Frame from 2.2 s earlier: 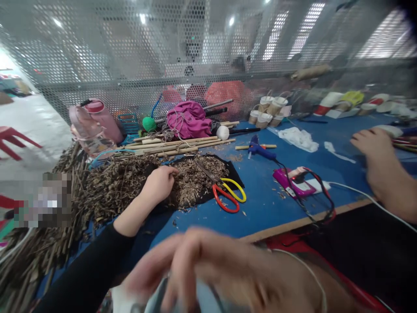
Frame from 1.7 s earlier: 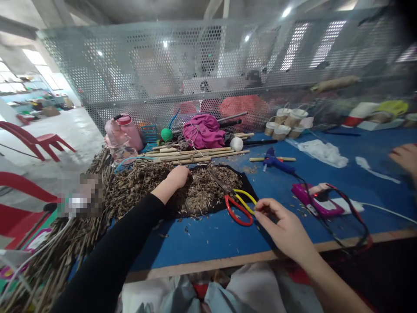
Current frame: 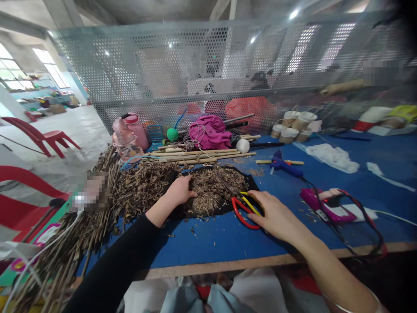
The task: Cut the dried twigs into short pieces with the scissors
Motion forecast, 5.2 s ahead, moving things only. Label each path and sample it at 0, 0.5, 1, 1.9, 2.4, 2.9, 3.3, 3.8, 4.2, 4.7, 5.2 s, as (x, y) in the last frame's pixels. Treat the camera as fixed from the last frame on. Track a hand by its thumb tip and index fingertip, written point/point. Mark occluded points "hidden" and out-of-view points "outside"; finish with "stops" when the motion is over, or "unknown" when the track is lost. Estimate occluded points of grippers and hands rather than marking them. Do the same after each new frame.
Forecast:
red and yellow scissors: (240, 201) (250, 202) (232, 218) (228, 211) (227, 208) (227, 207) (228, 211) (247, 218) (233, 214) (234, 216) (260, 221)
left hand: (196, 195)/(192, 177) (200, 190)/(199, 184) (194, 181)/(194, 180) (204, 189)/(206, 189) (207, 182)/(200, 182) (207, 184)/(199, 184) (205, 186)/(199, 187) (199, 185)/(198, 179) (204, 188)/(202, 187) (194, 188)/(195, 183) (186, 200)/(187, 193)
right hand: (249, 212)/(246, 195) (242, 211)/(239, 201) (228, 216)/(223, 220) (216, 201)/(216, 211) (221, 200)/(223, 216) (215, 205)/(220, 212) (214, 207)/(225, 216) (243, 201)/(232, 219) (228, 194)/(215, 212) (229, 203)/(223, 216) (264, 216)/(246, 219)

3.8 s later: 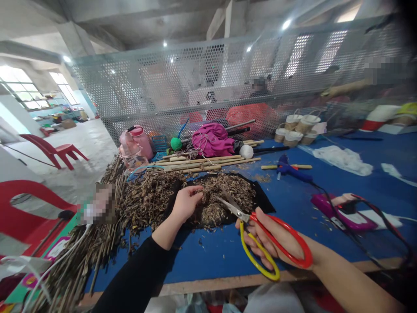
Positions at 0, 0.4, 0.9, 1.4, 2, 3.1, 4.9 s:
red and yellow scissors: (255, 228) (240, 224) (242, 227) (269, 232) (274, 231) (277, 231) (267, 219)
left hand: (204, 194)/(203, 187) (209, 197)/(208, 196) (199, 197)/(200, 191) (192, 209)/(192, 202) (213, 226)/(213, 226) (229, 207)/(232, 206) (224, 185)/(223, 193)
right hand: (251, 209)/(240, 229) (235, 203)/(222, 222) (236, 212)/(231, 226) (274, 225)/(255, 229) (271, 229)/(251, 223) (272, 231)/(258, 227) (258, 221)/(250, 212)

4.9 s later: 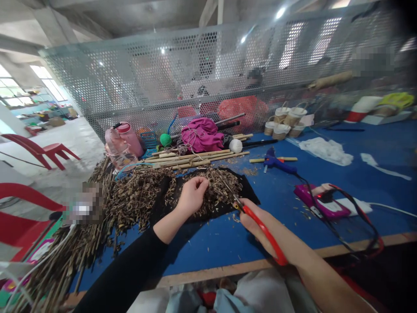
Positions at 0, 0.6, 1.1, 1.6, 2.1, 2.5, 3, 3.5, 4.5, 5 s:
red and yellow scissors: (246, 212) (224, 222) (223, 217) (237, 213) (242, 215) (243, 218) (244, 220) (228, 217) (224, 213) (227, 222)
left hand: (208, 181)/(208, 188) (203, 191)/(202, 200) (194, 192)/(195, 199) (195, 191)/(196, 187) (215, 250)/(215, 248) (196, 191)/(194, 185) (198, 190)/(198, 185) (187, 187)/(191, 183) (186, 190)/(188, 183) (188, 197)/(189, 186)
right hand: (237, 215)/(233, 207) (209, 226)/(211, 208) (212, 218)/(213, 209) (227, 215)/(226, 206) (232, 216)/(231, 204) (233, 220)/(231, 208) (235, 217)/(231, 217) (220, 193)/(214, 218) (216, 194)/(211, 213) (217, 200)/(214, 226)

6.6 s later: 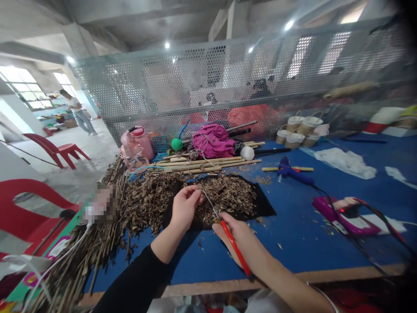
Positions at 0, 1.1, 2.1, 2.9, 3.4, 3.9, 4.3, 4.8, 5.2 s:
red and yellow scissors: (225, 229) (219, 225) (227, 215) (229, 213) (219, 218) (220, 219) (245, 197) (251, 199) (262, 197)
left hand: (202, 190)/(198, 189) (208, 199)/(204, 199) (203, 197)/(204, 190) (198, 194)/(201, 196) (204, 194)/(202, 198) (207, 196)/(205, 200) (196, 201)/(197, 196) (216, 195)/(211, 191) (196, 194)/(199, 194)
right hand: (213, 225)/(215, 226) (206, 225)/(213, 217) (217, 217)/(223, 208) (229, 215)/(226, 210) (207, 222)/(215, 206) (210, 218)/(212, 211) (228, 202)/(236, 199) (246, 191)/(240, 205) (260, 189)/(250, 203)

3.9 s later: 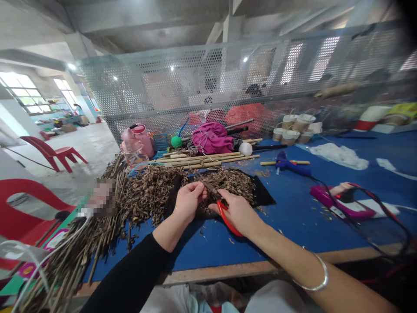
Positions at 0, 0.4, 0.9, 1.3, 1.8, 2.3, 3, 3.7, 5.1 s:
red and yellow scissors: (222, 207) (245, 182) (251, 183) (261, 181) (249, 169) (248, 168) (256, 162) (252, 167) (247, 171)
left hand: (208, 183)/(206, 188) (196, 192)/(198, 187) (217, 183)/(212, 182) (197, 184)/(199, 185) (204, 191)/(203, 194) (199, 187)/(199, 183) (214, 180)/(217, 178) (199, 196)/(202, 187) (157, 171)/(157, 176)
right hand: (211, 205)/(213, 200) (229, 187)/(236, 186) (246, 175)/(240, 191) (259, 172)/(250, 189) (253, 162)/(238, 170) (251, 162)/(238, 169) (258, 154)/(244, 161) (249, 160)/(239, 166) (238, 172)/(235, 167)

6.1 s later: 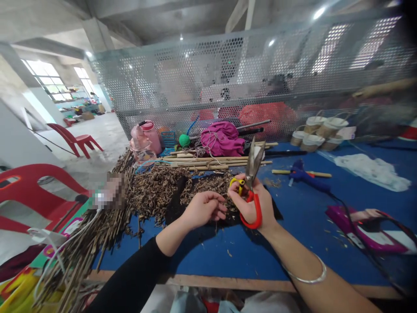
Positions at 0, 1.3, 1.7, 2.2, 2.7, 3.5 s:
red and yellow scissors: hidden (242, 195) (230, 203) (227, 207) stops
small dried twig: (218, 209) (222, 201) (212, 194) (214, 197) (209, 194) (206, 193)
left hand: (221, 203)/(224, 201) (222, 205)/(225, 207) (213, 193)/(209, 192) (216, 199)/(216, 197) (212, 195)/(211, 193) (211, 194)/(212, 194)

